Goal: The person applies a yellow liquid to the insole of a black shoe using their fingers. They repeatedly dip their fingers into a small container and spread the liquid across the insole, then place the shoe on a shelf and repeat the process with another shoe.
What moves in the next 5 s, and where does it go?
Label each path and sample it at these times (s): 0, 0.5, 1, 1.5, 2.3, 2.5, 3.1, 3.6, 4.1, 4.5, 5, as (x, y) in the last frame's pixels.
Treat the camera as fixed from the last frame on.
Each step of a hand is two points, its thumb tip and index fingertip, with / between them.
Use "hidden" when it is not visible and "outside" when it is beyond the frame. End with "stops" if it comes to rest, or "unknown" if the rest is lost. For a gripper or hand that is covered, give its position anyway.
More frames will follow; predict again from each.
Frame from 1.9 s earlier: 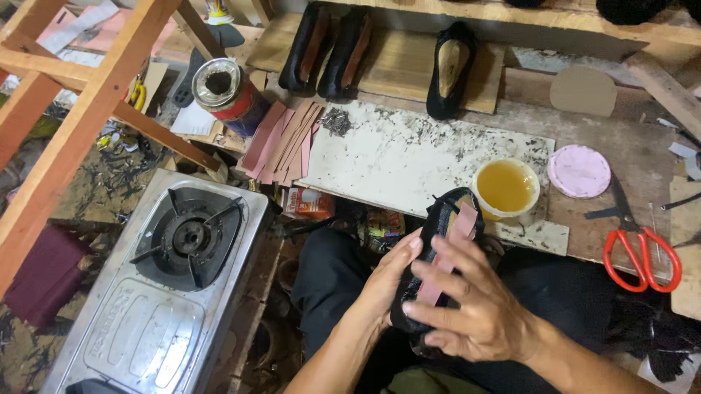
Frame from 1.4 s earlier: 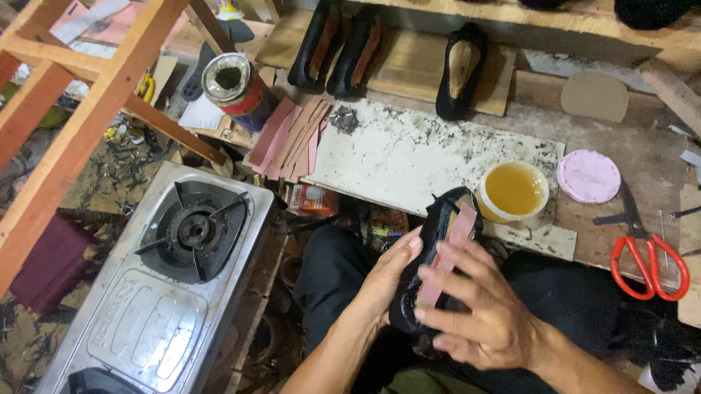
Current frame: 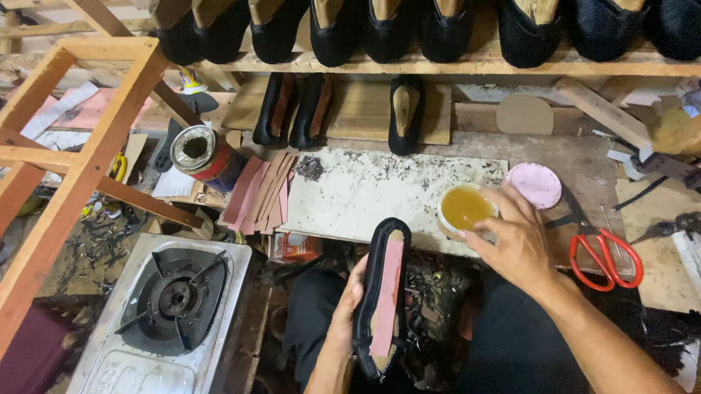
black shoe with pink sole strip: (383, 298) (412, 299) (402, 300) (402, 301) (392, 303) (387, 306) (379, 306) (399, 306) (393, 304) (369, 296) (379, 293)
left hand: (358, 284)/(378, 255) (391, 287)/(401, 253) (384, 290)/(393, 254) (385, 298)/(388, 254) (370, 294)/(385, 256) (361, 291)/(385, 258) (349, 292)/(366, 261) (375, 297)/(386, 260) (368, 296)/(382, 257) (337, 293)/(361, 263) (349, 293)/(363, 254)
right hand: (464, 238)/(477, 226) (431, 252)/(430, 216) (422, 270)/(414, 249) (425, 257)/(421, 237) (414, 264)/(407, 243) (418, 260)/(415, 235) (454, 243)/(467, 217) (414, 302)/(401, 270) (403, 312)/(390, 290) (433, 249)/(440, 222) (433, 273)/(438, 274)

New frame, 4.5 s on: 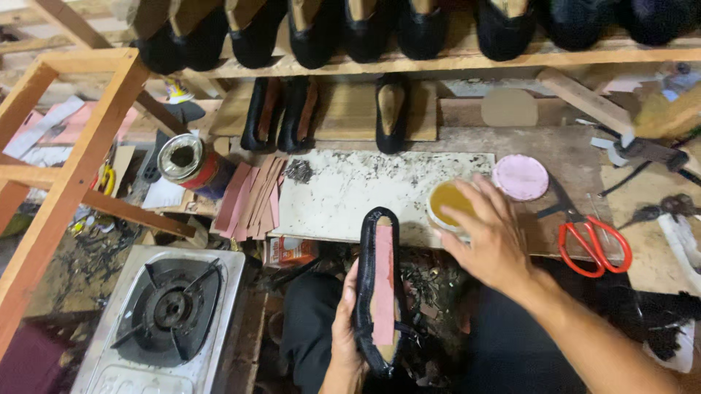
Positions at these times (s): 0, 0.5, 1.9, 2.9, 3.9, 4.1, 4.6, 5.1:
black shoe with pink sole strip: (379, 290) (389, 286) (397, 288) (369, 283) (382, 280) (380, 283) (382, 287) (373, 280)
left hand: (348, 289)/(369, 258) (360, 288)/(370, 250) (371, 277)/(382, 249) (331, 283)/(359, 248) (350, 270)/(375, 244) (349, 268)/(378, 244) (349, 266)/(384, 250) (343, 271)/(369, 242)
right hand: (438, 239)/(443, 212) (441, 262)/(445, 263) (399, 323)/(385, 301) (449, 225)/(458, 211) (377, 327)/(359, 299) (381, 344)/(362, 318) (376, 355)/(360, 336) (376, 356)/(359, 333)

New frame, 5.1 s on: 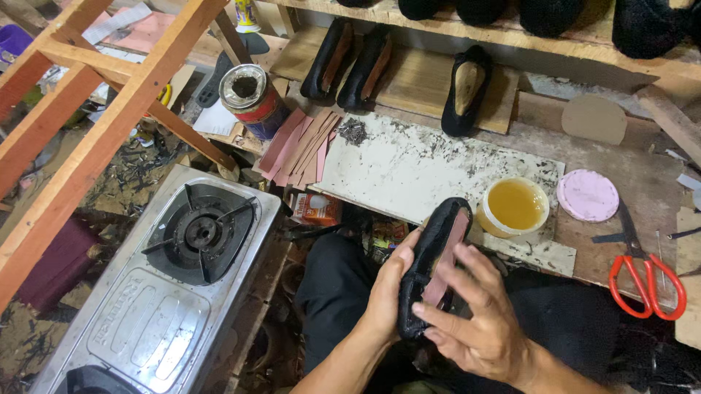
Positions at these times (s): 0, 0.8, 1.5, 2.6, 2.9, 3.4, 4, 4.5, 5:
black shoe with pink sole strip: (434, 269) (440, 272) (448, 283) (430, 295) (421, 276) (377, 266) (390, 279) (420, 286) (429, 291)
left hand: (407, 253)/(435, 230) (404, 281)/(423, 237) (404, 302)/(430, 252) (369, 278)/(418, 257) (315, 286)/(432, 254) (342, 256)/(367, 246) (359, 239)/(400, 243) (391, 248)/(428, 268) (409, 255)/(431, 269)
right hand: (427, 344)/(416, 318) (442, 315)/(434, 289) (450, 317)/(443, 293) (488, 288)/(499, 218) (491, 293)/(503, 219) (474, 289)/(489, 225) (507, 237)/(513, 241) (450, 294)/(442, 271) (450, 267)/(446, 242)

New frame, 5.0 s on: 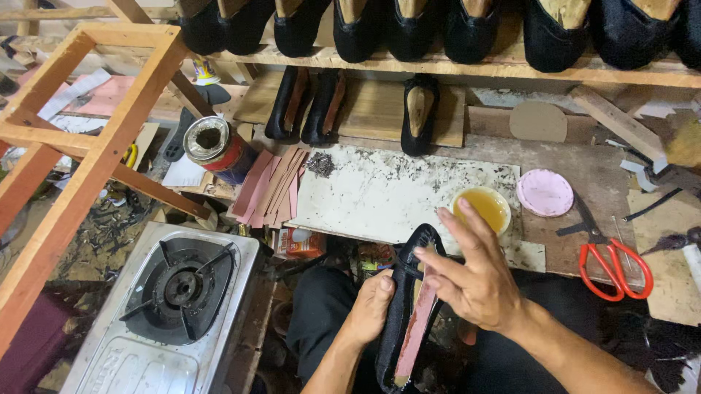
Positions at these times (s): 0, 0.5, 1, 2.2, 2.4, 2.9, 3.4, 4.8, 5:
black shoe with pink sole strip: (412, 310) (380, 287) (388, 291) (418, 307) (417, 304) (404, 298) (381, 312) (389, 299) (403, 309)
left hand: (386, 278)/(411, 287) (351, 265)/(381, 260) (361, 281)/(389, 258) (387, 297)/(418, 271) (391, 291)/(413, 266) (374, 286)/(405, 267) (351, 297)/(399, 301) (362, 280)/(394, 266) (367, 289)/(388, 284)
right hand: (424, 285)/(415, 262) (470, 232)/(481, 204) (440, 290)/(432, 274) (471, 279)/(450, 255) (428, 318)/(410, 284) (417, 350)/(409, 317) (483, 247)/(490, 231) (465, 275)/(456, 237) (470, 258)/(444, 241)

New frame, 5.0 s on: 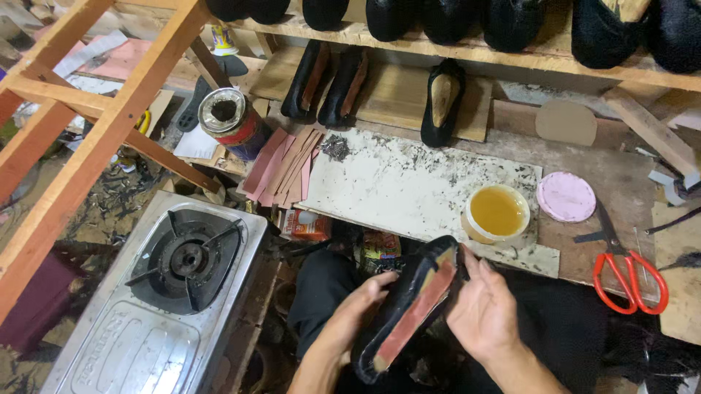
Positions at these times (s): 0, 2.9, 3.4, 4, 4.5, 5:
black shoe with pink sole strip: (410, 309) (387, 90) (384, 98) stops
black shoe with pink sole strip: (442, 103) (442, 103) (451, 103) (406, 246) (388, 289) (412, 306)
left hand: (374, 284)/(395, 280) (361, 102)/(381, 107) (477, 104)/(445, 99) (401, 236)/(413, 212) (376, 288)/(388, 259) (401, 289)/(417, 252)

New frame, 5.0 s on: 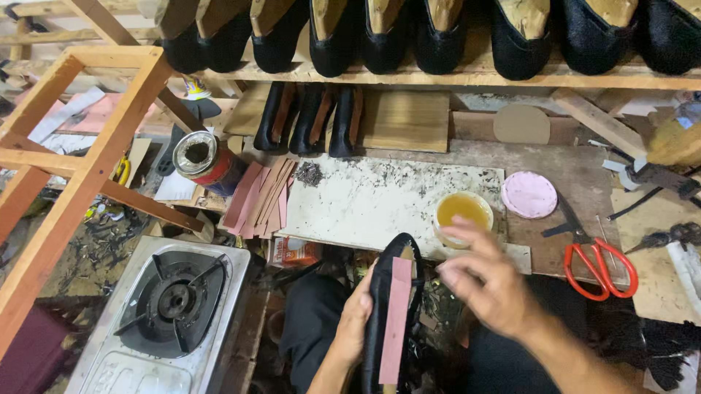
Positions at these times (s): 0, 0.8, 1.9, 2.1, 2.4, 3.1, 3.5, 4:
black shoe with pink sole strip: (392, 315) (400, 321) (383, 304) (394, 307) (405, 307) (406, 310) (405, 307) (407, 314)
left hand: (364, 297)/(384, 261) (379, 285)/(397, 257) (350, 284)/(365, 251) (365, 288)/(380, 252) (379, 291)/(397, 250) (386, 297)/(406, 253) (388, 295)/(405, 251) (393, 314)/(407, 263)
right hand: (447, 279)/(444, 273) (408, 318)/(392, 298) (456, 239)/(467, 229) (452, 252)/(453, 253) (417, 305)/(407, 262) (418, 290)/(406, 263) (412, 308)/(399, 288) (434, 278)/(423, 255)

